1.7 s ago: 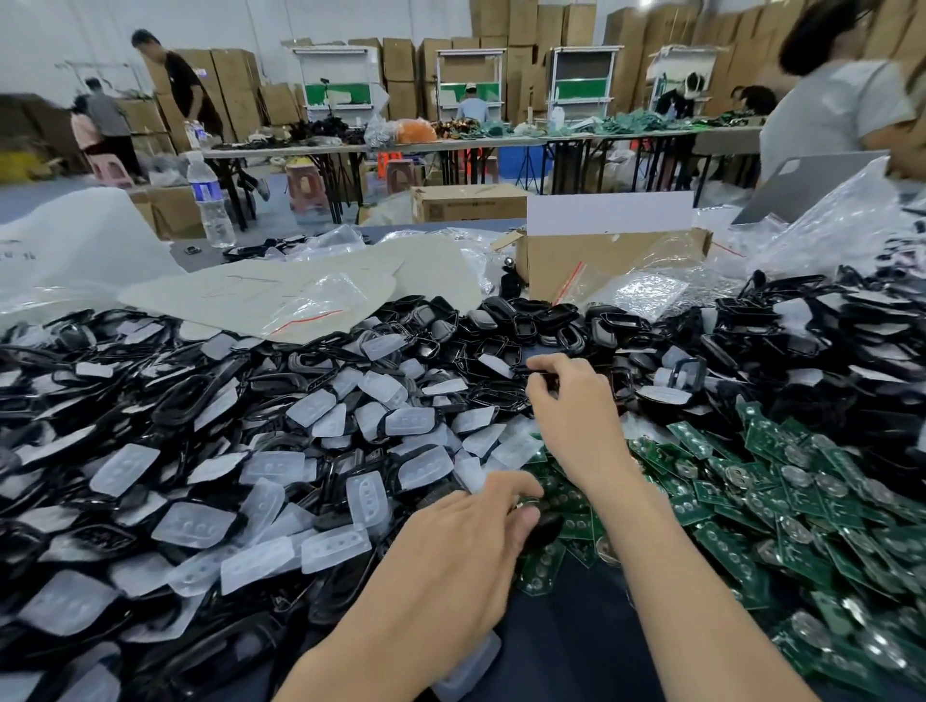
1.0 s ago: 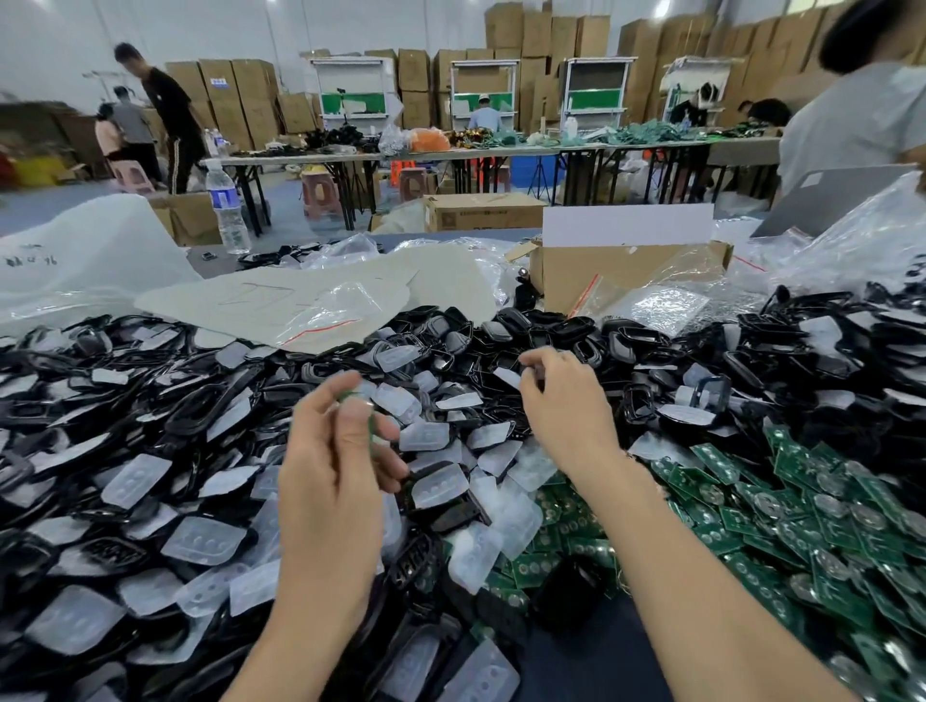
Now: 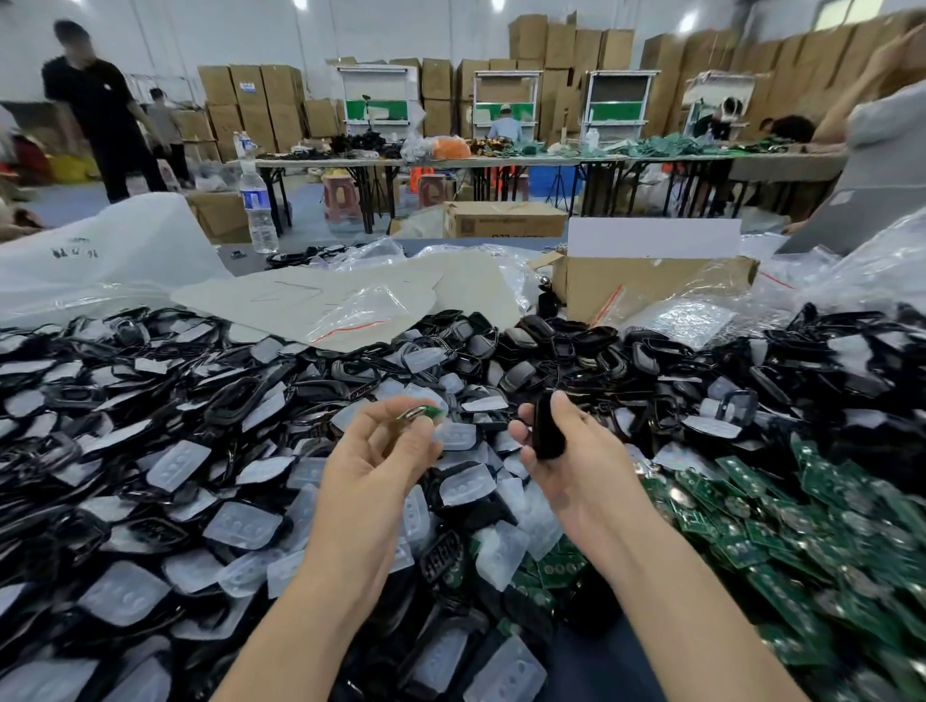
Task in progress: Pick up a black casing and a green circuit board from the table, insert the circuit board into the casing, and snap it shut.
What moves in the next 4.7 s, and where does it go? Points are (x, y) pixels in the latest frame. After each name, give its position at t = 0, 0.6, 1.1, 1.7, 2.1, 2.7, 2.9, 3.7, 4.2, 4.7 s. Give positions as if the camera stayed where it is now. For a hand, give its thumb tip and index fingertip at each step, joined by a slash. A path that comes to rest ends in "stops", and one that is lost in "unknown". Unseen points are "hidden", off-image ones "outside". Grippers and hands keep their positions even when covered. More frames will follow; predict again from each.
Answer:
green circuit board: (420, 414) (445, 431) (422, 428) (418, 417) (446, 425) (449, 426) (451, 426) (444, 429) (446, 420) (452, 426)
black remote back casing: (547, 426) (518, 434) (511, 438) (502, 441) (491, 426) (468, 425) (466, 420) (458, 422) stops
left hand: (427, 424)/(425, 412) (455, 439)/(450, 422) (427, 438)/(428, 419) (415, 428)/(415, 405) (440, 429)/(435, 410) (440, 428)/(439, 415) (441, 427)/(440, 414) (439, 430)/(429, 417) (441, 423)/(434, 410) (444, 428)/(444, 429)
right hand: (555, 396)/(531, 404) (506, 444)/(485, 407) (506, 411)/(492, 393) (475, 443)/(474, 431) (501, 423)/(487, 406) (475, 429)/(458, 406) (476, 426)/(458, 402) (463, 434)/(460, 403) (462, 430)/(449, 411) (459, 428)/(450, 417)

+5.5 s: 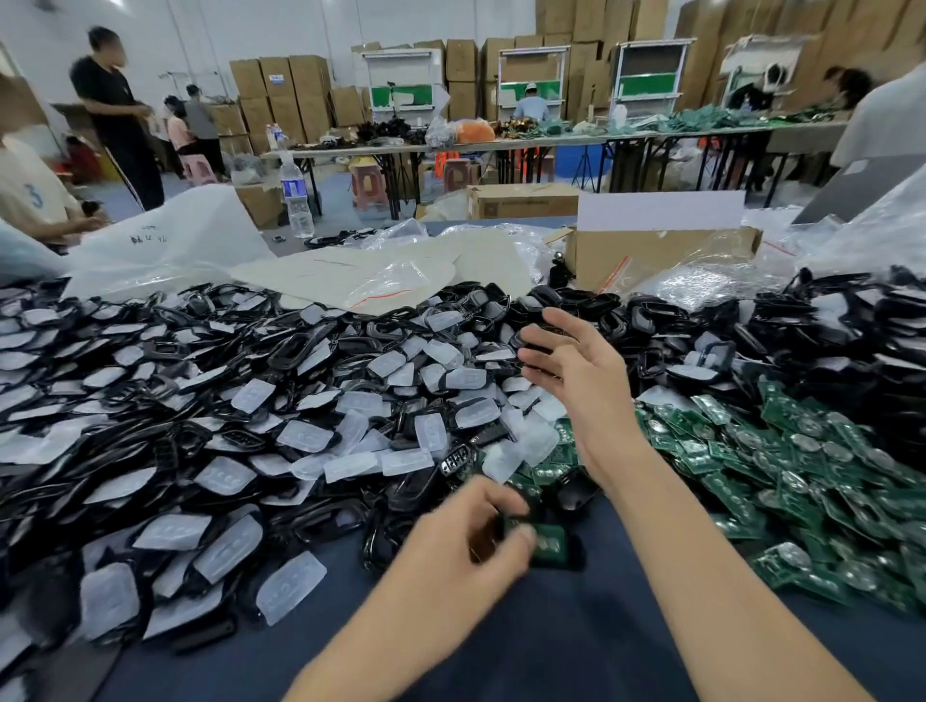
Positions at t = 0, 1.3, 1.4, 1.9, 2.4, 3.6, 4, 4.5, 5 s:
black casing with translucent button pad: hidden hidden hidden hidden (377, 359) (433, 284) (437, 289) (446, 339) hidden
left hand: (532, 537)/(527, 512) (394, 331)/(395, 338) (381, 338)/(384, 345) (384, 346)/(376, 350) (391, 360)/(378, 356) (426, 279)/(433, 275) (424, 287)/(435, 277) (437, 326)/(446, 329) (291, 312)/(291, 318)
right hand: (555, 350)/(541, 314) (486, 304)/(469, 303) (471, 317)/(459, 318) (452, 344)/(450, 341) (436, 344)/(432, 342) (439, 275)/(429, 277) (445, 280)/(435, 279) (452, 305)/(458, 287) (339, 272)/(337, 261)

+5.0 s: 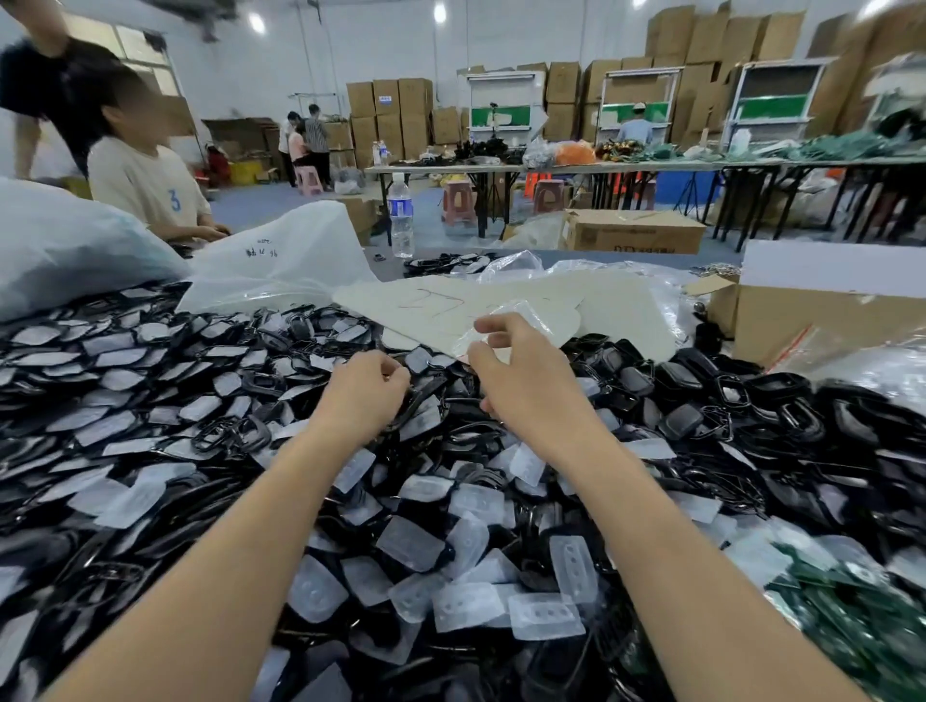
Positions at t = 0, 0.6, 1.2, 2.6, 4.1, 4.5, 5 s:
black remote front casing with button pad: (417, 360) (421, 352) (661, 475) (660, 490) (661, 504) (666, 505) (649, 503)
left hand: (402, 365)/(399, 370) (414, 353)/(402, 368) (658, 464)/(691, 456) (653, 536)/(685, 526) (639, 482)/(675, 481) (646, 484)/(683, 490) (647, 484)/(664, 488)
right hand: (476, 338)/(471, 318) (546, 330)/(538, 311) (672, 443)/(651, 438) (682, 491)/(676, 503) (681, 484)/(667, 504) (683, 484)/(671, 502) (672, 486)/(659, 506)

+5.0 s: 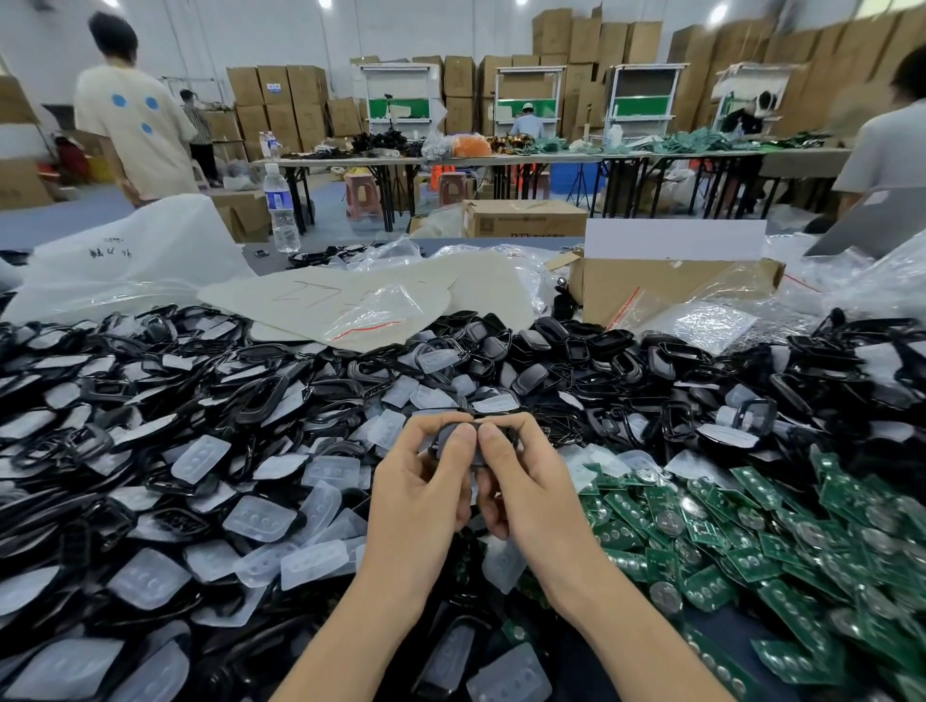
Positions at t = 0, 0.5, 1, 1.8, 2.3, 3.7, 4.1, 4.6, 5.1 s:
green circuit board: hidden hidden outside (547, 499) (527, 440) (494, 467) hidden hidden hidden
black remote back casing: hidden hidden outside (554, 502) (531, 439) (499, 468) (501, 466) (507, 466) (502, 458)
black remote front casing with button pad: (466, 441) (478, 441) (470, 437) (448, 428) (442, 427) (475, 439) (487, 444) (496, 456) (495, 450)
left hand: (463, 425)/(474, 426) (456, 426)/(488, 426) (462, 433)/(455, 435) (445, 427)/(442, 418) (449, 432)/(444, 409) (474, 461)/(481, 397) (484, 474)/(491, 400) (524, 482)/(504, 400) (499, 469)/(495, 449)
right hand: (482, 424)/(470, 441) (497, 419)/(480, 439) (538, 478)/(535, 501) (546, 493)/(540, 482) (525, 421)/(510, 419) (487, 455)/(469, 467) (484, 449)/(467, 473) (510, 423)/(472, 443) (515, 427)/(476, 451)

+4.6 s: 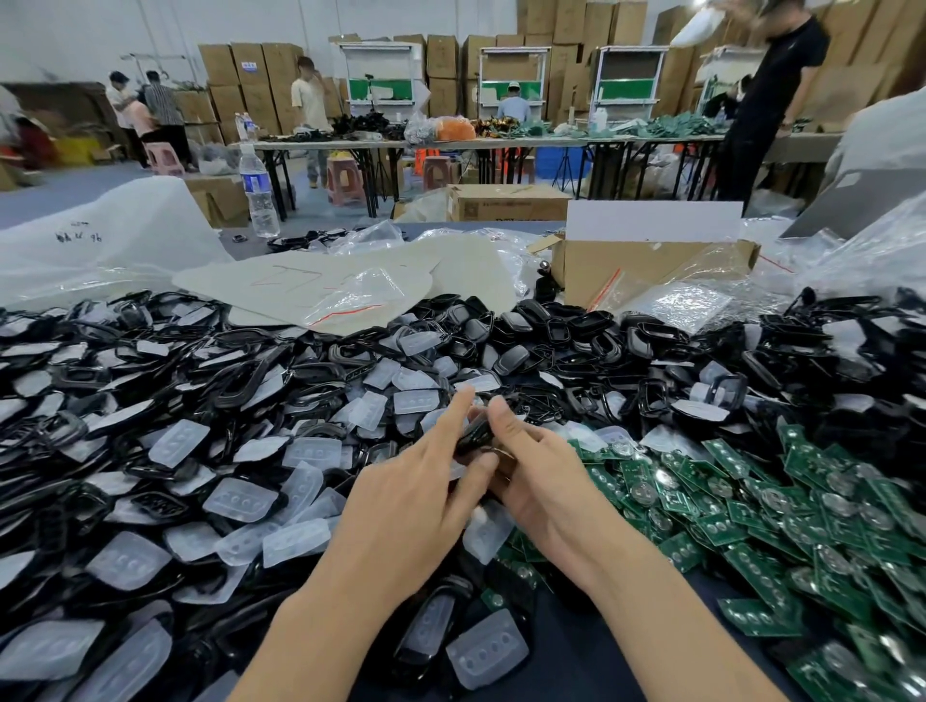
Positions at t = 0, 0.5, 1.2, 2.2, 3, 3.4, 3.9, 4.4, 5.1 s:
black remote back casing: (483, 440) (479, 433) (482, 422) (485, 417) (476, 422) (477, 416) (469, 411) (462, 421) (465, 424)
black remote front casing with button pad: (473, 431) (473, 425) (480, 416) (483, 411) (476, 415) (478, 410) (471, 405) (464, 416) (462, 420)
left hand: (499, 455)/(481, 376) (477, 443)/(473, 424) (481, 428)/(484, 416) (459, 417)/(458, 416) (438, 421)/(450, 414) (474, 416)/(478, 401) (446, 402)/(454, 399) (452, 428)/(473, 407) (450, 407)/(479, 407)
right hand: (486, 398)/(451, 420) (491, 402)/(455, 427) (495, 393)/(456, 419) (484, 415)/(477, 400) (475, 409)/(475, 401) (490, 409)/(483, 396) (488, 405)/(476, 392) (474, 425)/(464, 409) (455, 433)/(458, 383)

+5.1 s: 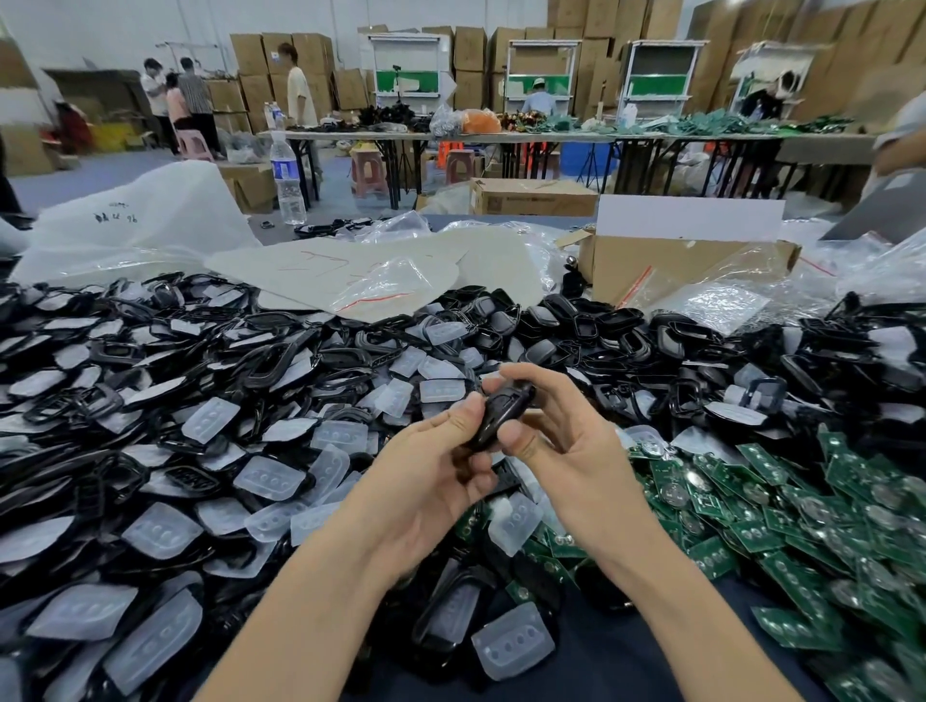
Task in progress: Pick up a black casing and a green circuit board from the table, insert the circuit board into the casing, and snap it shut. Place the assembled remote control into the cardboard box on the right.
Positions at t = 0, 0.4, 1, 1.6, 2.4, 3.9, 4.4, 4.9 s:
black remote back casing: (502, 414) (517, 401) (504, 407) (492, 410) (496, 408) hidden hidden hidden
black remote front casing with button pad: (498, 410) (517, 397) (504, 402) (492, 405) (496, 403) hidden hidden hidden
left hand: (485, 396)/(513, 398) (499, 409)/(510, 386) (482, 411)/(508, 388) (472, 415)/(489, 392) (475, 415)/(489, 399) unknown
right hand: (491, 422)/(496, 372) (523, 399)/(526, 392) (503, 413)/(507, 395) (523, 395)/(488, 361) (505, 402)/(489, 377) unknown

